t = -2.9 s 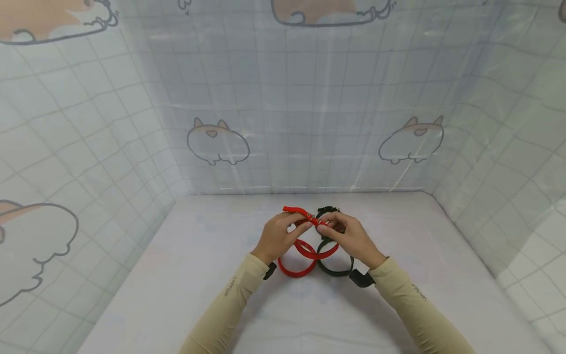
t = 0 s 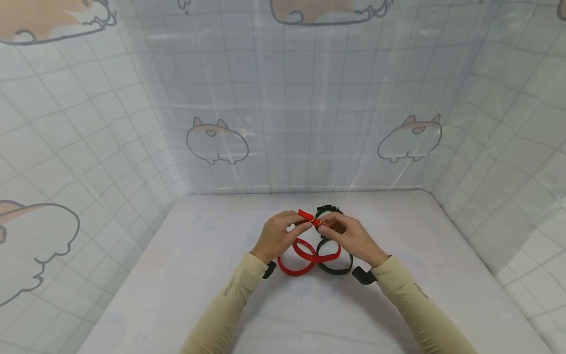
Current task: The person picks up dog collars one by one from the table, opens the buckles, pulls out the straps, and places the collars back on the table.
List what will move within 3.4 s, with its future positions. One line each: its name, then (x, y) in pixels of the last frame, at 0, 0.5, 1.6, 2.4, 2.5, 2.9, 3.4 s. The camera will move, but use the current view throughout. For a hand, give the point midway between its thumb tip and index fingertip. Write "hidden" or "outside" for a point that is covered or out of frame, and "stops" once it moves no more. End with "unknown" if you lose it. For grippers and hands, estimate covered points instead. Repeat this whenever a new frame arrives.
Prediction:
left hand: (304, 228) (304, 228) (305, 226) (301, 221) (301, 221) (296, 217) (276, 201)
right hand: (312, 230) (314, 228) (315, 229) (313, 228) (313, 228) (314, 226) (329, 210)

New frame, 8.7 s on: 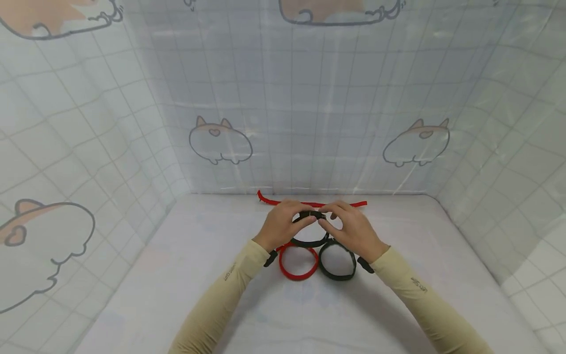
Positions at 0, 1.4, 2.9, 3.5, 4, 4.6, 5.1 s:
black dog collar: (310, 229) (308, 232) (309, 237) (311, 237) stops
left hand: (309, 216) (308, 224) (314, 227) (315, 228) (316, 232) stops
right hand: (313, 219) (316, 229) (321, 223) (318, 223) (318, 227) (319, 233) (322, 231)

